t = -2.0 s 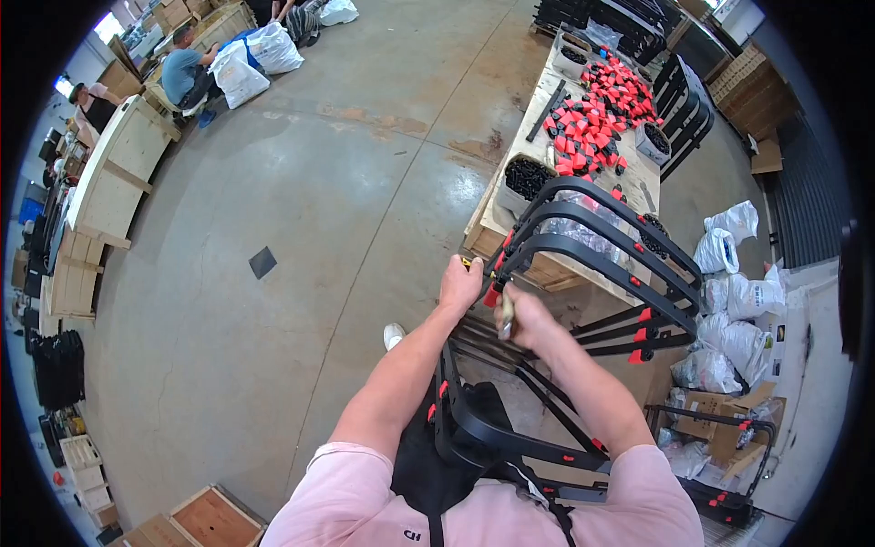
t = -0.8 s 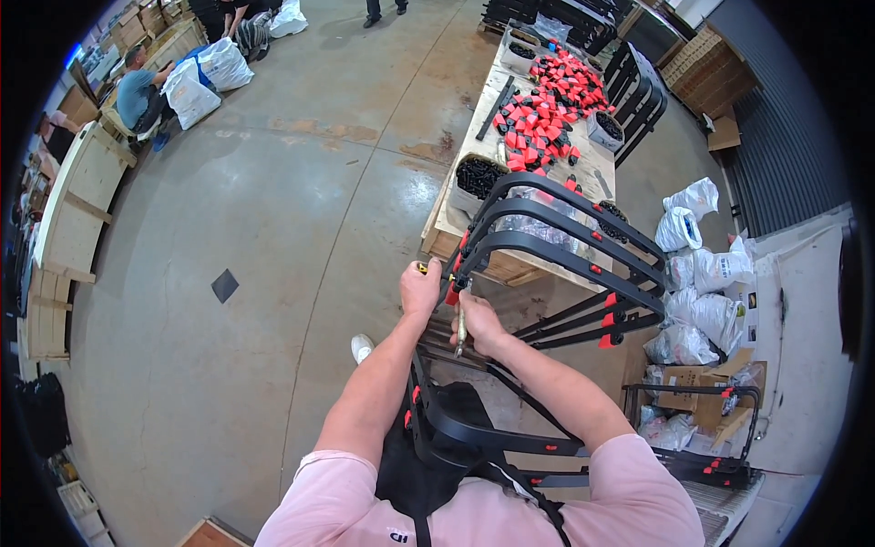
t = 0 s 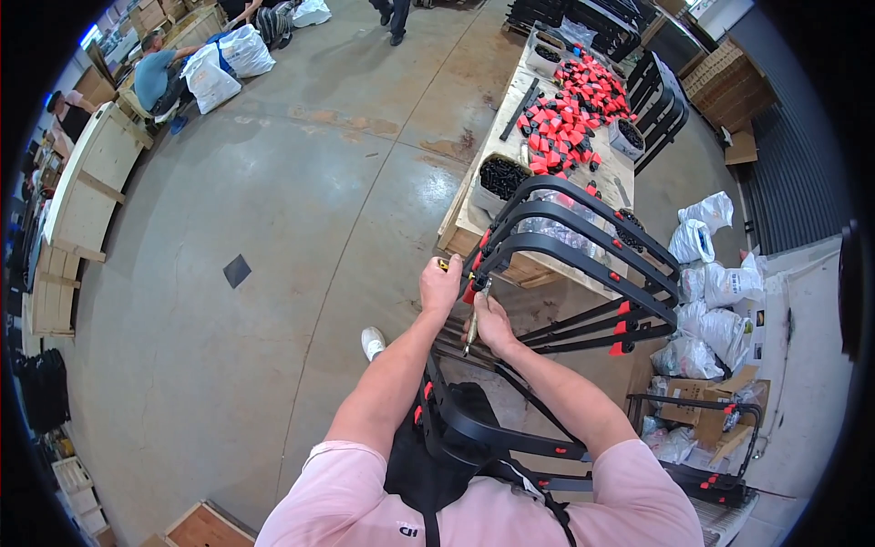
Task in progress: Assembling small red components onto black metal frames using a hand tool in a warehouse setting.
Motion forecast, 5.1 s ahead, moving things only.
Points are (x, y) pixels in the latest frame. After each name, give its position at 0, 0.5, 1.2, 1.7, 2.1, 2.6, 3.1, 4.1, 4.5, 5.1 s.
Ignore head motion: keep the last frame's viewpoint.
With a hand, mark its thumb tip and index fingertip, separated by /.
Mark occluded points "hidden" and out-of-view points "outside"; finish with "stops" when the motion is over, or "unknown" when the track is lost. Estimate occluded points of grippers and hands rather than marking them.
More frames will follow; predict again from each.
yellow and black hex key tool: (443, 264) (446, 264) (448, 264) (430, 258) (430, 314) (418, 299) (441, 291) (418, 301) (416, 305) (428, 277)
metal ratchet wrench: (473, 325) (481, 325) (488, 321) (490, 328) (600, 269) (587, 251) (584, 252) (582, 258) (588, 257) (507, 315)
left hand: (457, 255)/(447, 271) (458, 255)/(450, 270) (461, 257)/(453, 268) (434, 250)/(440, 259) (482, 298)/(465, 283) (478, 294)/(462, 292) (479, 293)/(462, 299) (478, 294)/(463, 278) (478, 302)/(460, 285) (435, 270)/(434, 270)
right hand: (478, 294)/(469, 306) (485, 289)/(476, 308) (487, 287)/(480, 306) (498, 298)/(487, 318) (591, 262)/(601, 264) (576, 253)/(590, 246) (573, 255)/(587, 248) (573, 256)/(589, 254) (578, 257)/(591, 255) (496, 307)/(497, 315)

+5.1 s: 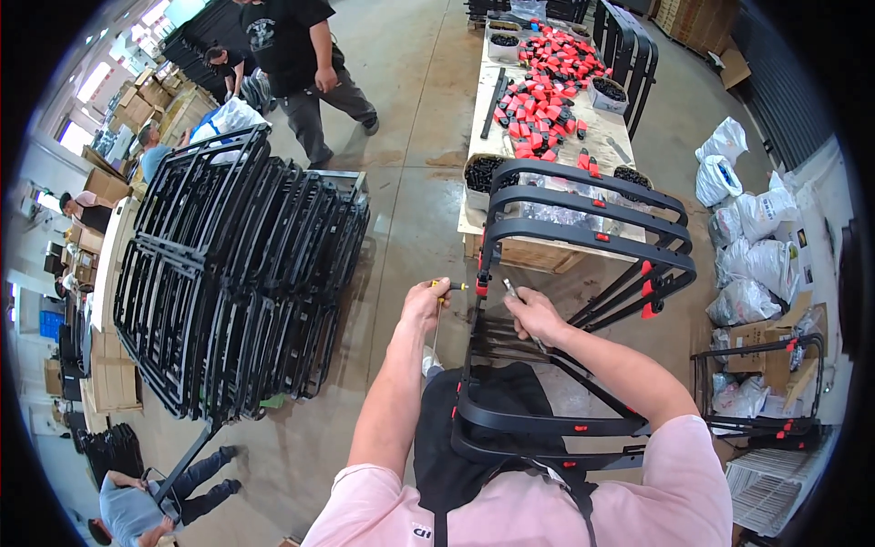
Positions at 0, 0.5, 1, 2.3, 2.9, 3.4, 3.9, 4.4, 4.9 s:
yellow and black hex key tool: (442, 289) (447, 276) (450, 274) (458, 275) (444, 306) (465, 316) (458, 308) (451, 307) (460, 293)
metal ratchet wrench: (521, 306) (495, 313) (490, 311) (521, 316) (617, 233) (622, 248) (620, 251) (615, 247) (613, 235)
left hand: (446, 280)/(447, 281) (453, 265)/(453, 281) (458, 265)/(456, 277) (463, 261)/(463, 275) (489, 289)/(477, 285) (505, 294)/(494, 291) (504, 307)/(502, 302) (512, 299)/(501, 308) (517, 293)/(501, 294)
right hand: (506, 301)/(512, 309) (491, 290)/(491, 299) (487, 292)/(490, 302) (508, 302)/(514, 311) (614, 239)/(620, 229) (616, 252)/(625, 236) (614, 256)/(623, 245) (612, 251)/(620, 242) (610, 238)/(619, 229)

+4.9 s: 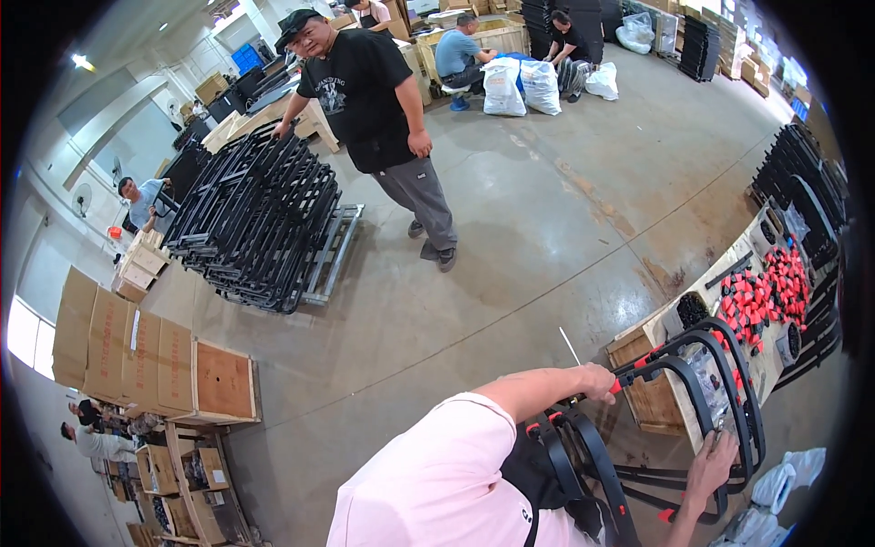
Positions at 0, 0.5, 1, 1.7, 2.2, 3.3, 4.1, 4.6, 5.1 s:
yellow and black hex key tool: (576, 358) (573, 356) (549, 333) (630, 379) (619, 374) hidden (635, 382) stops
metal ratchet wrench: (716, 435) (717, 440) (702, 459) (675, 469) stops
black metal frame with red clips: (699, 401) (701, 410) (682, 426) (647, 459) stops
left hand: (611, 404)/(599, 392) (610, 399)/(608, 377) (603, 356)/(606, 343) (685, 383)/(695, 366) (653, 411)/(656, 405) (660, 410)/(664, 400) (656, 416)/(661, 409) stops
right hand: (713, 435)/(722, 435) (716, 437)/(725, 434) (697, 461)/(706, 458) (661, 478)/(664, 482) stops

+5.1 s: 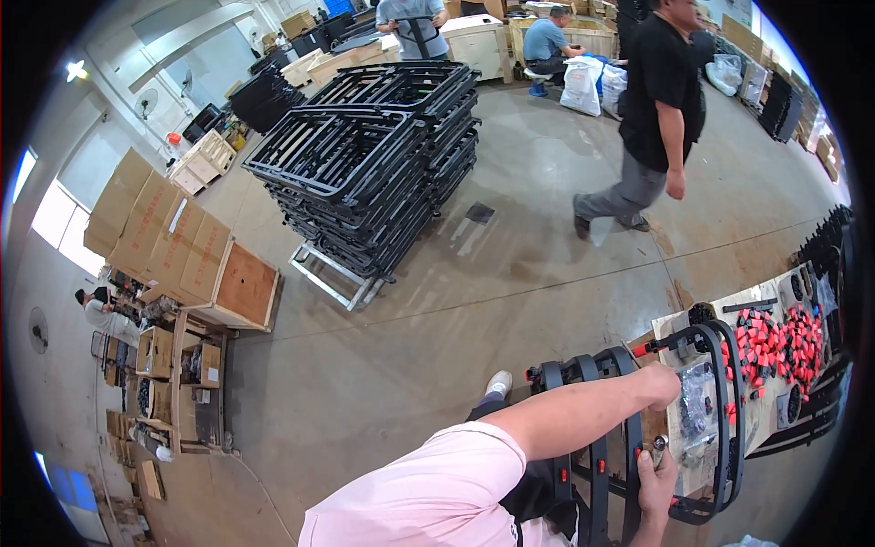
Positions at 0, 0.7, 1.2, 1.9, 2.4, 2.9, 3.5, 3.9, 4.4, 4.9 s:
yellow and black hex key tool: (636, 361) (644, 354) (646, 350) (650, 351) (646, 352) (638, 359) (627, 368) (634, 380) (623, 373) (635, 376)
metal ratchet wrench: (658, 451) (667, 449) (670, 445) (675, 443) (672, 446) (666, 453) (658, 461) (661, 473) (656, 470) (691, 463)
black metal frame with red clips: (633, 440) (644, 437) (648, 434) (653, 435) (650, 435) (643, 444) (627, 468) (633, 475) (628, 472) (619, 460)
left hand: (649, 404)/(655, 400) (658, 404)/(664, 401) (657, 403)/(666, 399) (665, 402)/(668, 400) (659, 404)/(667, 400) (671, 407)/(671, 406) (657, 407)/(660, 402) (655, 415)/(656, 412) stops
right hand: (644, 452)/(645, 463) (654, 451)/(655, 445) (658, 447)/(656, 451) (661, 447)/(660, 450) (660, 449)/(658, 450) (657, 459)/(660, 454) (644, 465)/(646, 460) (642, 473)/(643, 469) (643, 473)/(645, 472) (678, 460)/(669, 468)

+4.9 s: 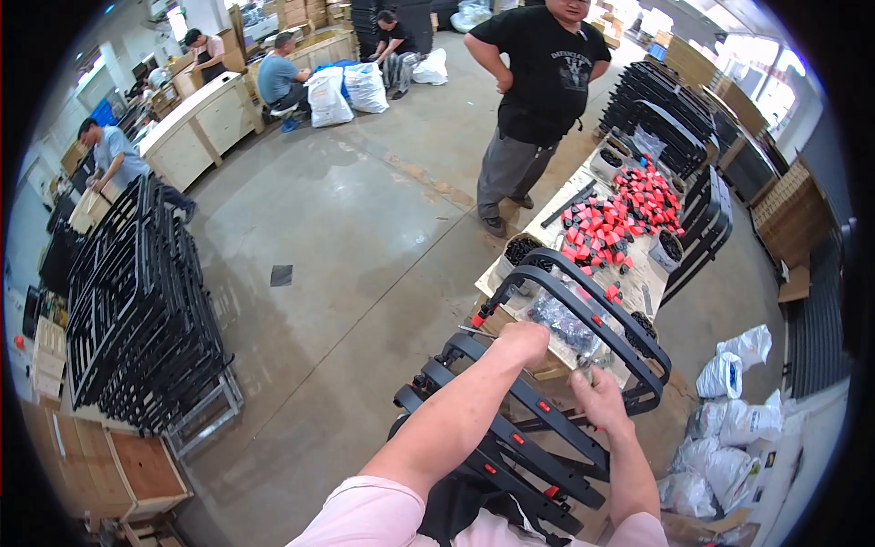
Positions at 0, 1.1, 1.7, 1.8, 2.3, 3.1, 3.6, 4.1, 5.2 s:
yellow and black hex key tool: (481, 332) (452, 280) (468, 258) (469, 257) (398, 197) (360, 148) (347, 133) (336, 121) (287, 100)
metal ratchet wrench: (588, 369) (520, 352) hidden hidden hidden hidden hidden hidden (313, 123)
left hand: (527, 353)/(531, 346) (452, 282)/(450, 282) (520, 229)/(509, 204) (518, 227)/(505, 198) (430, 172)/(429, 160) (381, 123)/(380, 120) (365, 111)/(367, 110) (355, 99)/(357, 98) (308, 81)/(311, 83)
right hand: (571, 376)/(571, 386) (517, 325)/(517, 342) (491, 299)/(490, 305) (490, 289)/(489, 295) (405, 241)/(406, 247) (304, 191)/(307, 197) (265, 181)/(268, 186) (234, 169)/(236, 174) (311, 117)/(313, 122)

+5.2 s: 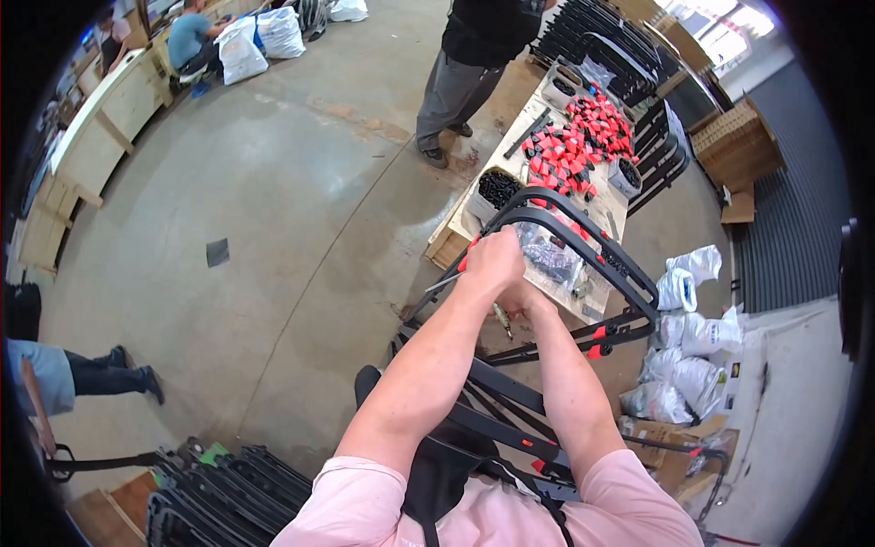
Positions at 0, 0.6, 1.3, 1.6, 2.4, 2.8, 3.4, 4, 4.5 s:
yellow and black hex key tool: (448, 279) (428, 242) (435, 246) stops
metal ratchet wrench: (502, 317) (476, 298) (456, 300) (453, 301) (451, 300) (454, 294) (461, 302) stops
left hand: (511, 251)/(502, 243) (431, 238)/(424, 241) (439, 242)/(436, 251) (441, 241)/(438, 250) (438, 246)/(432, 254) (434, 247)/(426, 255) (443, 247)/(434, 254) (438, 247)/(430, 258) (443, 243)/(433, 257)
right hand: (482, 295)/(484, 301) (474, 284)/(470, 288) (460, 283)/(456, 286) (458, 285)/(455, 286) (455, 288)/(457, 289) (465, 271)/(452, 282) (467, 275)/(466, 286) (464, 271)/(454, 289) (461, 278)/(454, 290)

